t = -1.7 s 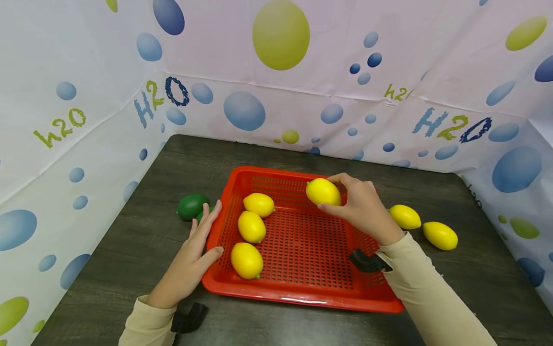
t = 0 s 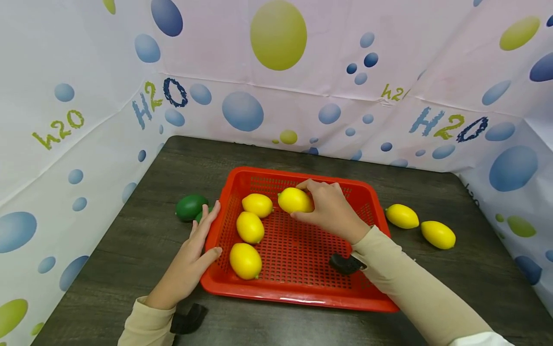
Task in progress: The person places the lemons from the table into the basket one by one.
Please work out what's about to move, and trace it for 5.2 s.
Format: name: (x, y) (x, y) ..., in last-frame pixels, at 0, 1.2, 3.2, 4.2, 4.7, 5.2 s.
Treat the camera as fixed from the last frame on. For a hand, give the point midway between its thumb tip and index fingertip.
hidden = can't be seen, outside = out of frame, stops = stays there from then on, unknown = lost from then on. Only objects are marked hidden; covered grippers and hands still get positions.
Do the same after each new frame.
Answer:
yellow lemon: (296, 201) (288, 216) (278, 223) stops
right hand: (292, 203) (285, 217) (275, 223) (271, 225) (271, 225) (277, 217)

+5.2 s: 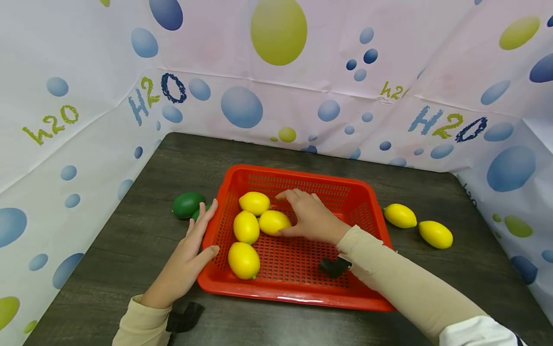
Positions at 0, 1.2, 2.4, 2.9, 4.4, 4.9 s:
right hand: (275, 215) (337, 190) (377, 198) (385, 201) (422, 210) (424, 217)

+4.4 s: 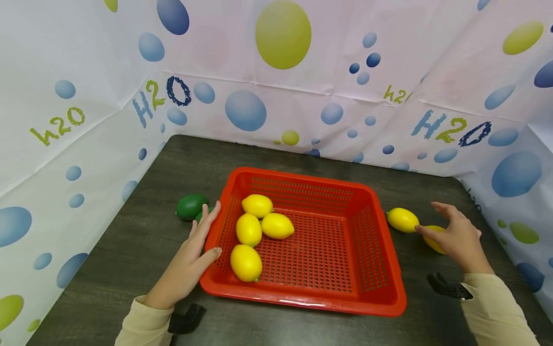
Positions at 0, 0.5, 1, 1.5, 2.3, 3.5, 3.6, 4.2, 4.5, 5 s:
yellow lemon: (437, 239) (437, 239) (437, 239) (437, 238) (443, 240) (451, 220) (449, 219) (438, 210) (431, 208) (417, 202)
right hand: (426, 214) (428, 221) (424, 225) (435, 233) (446, 237) (451, 218) (449, 217) (438, 208) (431, 206) (417, 199)

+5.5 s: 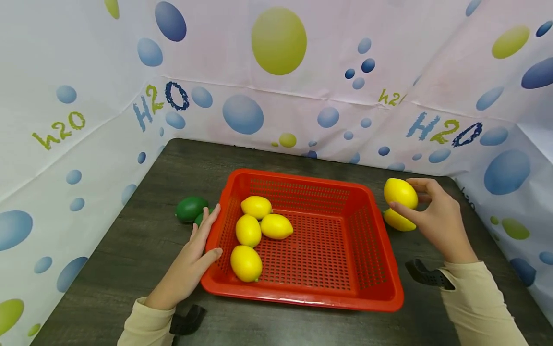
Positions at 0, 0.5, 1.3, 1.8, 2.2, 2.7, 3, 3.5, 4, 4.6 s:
yellow lemon: (401, 194) (385, 192) (360, 192) (352, 192) (337, 192) (326, 193) (321, 195) (315, 198) (302, 206) (289, 221)
right hand: (401, 192) (384, 190) (357, 191) (350, 191) (335, 191) (324, 193) (318, 194) (312, 198) (300, 208) (285, 222)

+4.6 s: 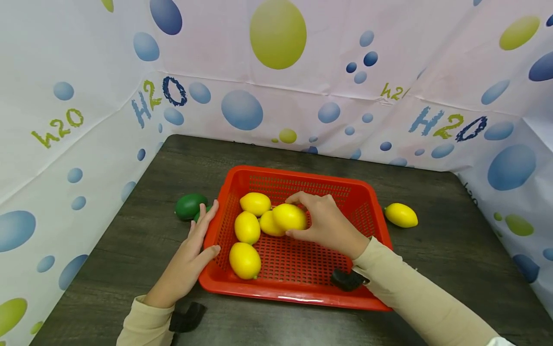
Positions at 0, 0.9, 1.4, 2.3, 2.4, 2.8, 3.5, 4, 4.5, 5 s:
yellow lemon: (274, 223) (274, 223) (274, 223) (279, 218) (279, 218) (282, 216) (286, 208) stops
yellow lemon: (289, 218) (280, 233) (277, 241) (274, 243) (274, 243) (276, 241) (282, 232) (279, 230) stops
right hand: (285, 219) (277, 235) (274, 242) (271, 246) (271, 245) (273, 243) (277, 234) (274, 233) stops

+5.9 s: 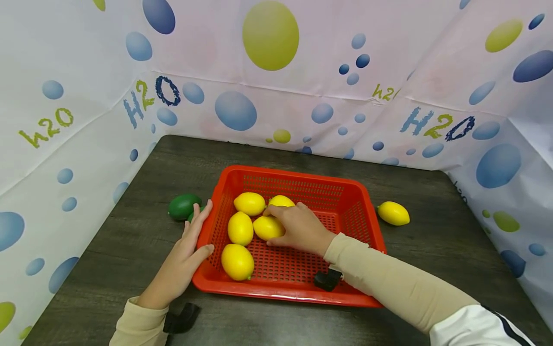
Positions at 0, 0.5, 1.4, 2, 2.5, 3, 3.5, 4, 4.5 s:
right hand: (263, 231) (267, 223) (331, 193) (347, 196) (367, 198) (376, 204) (381, 204) (389, 208) (394, 211)

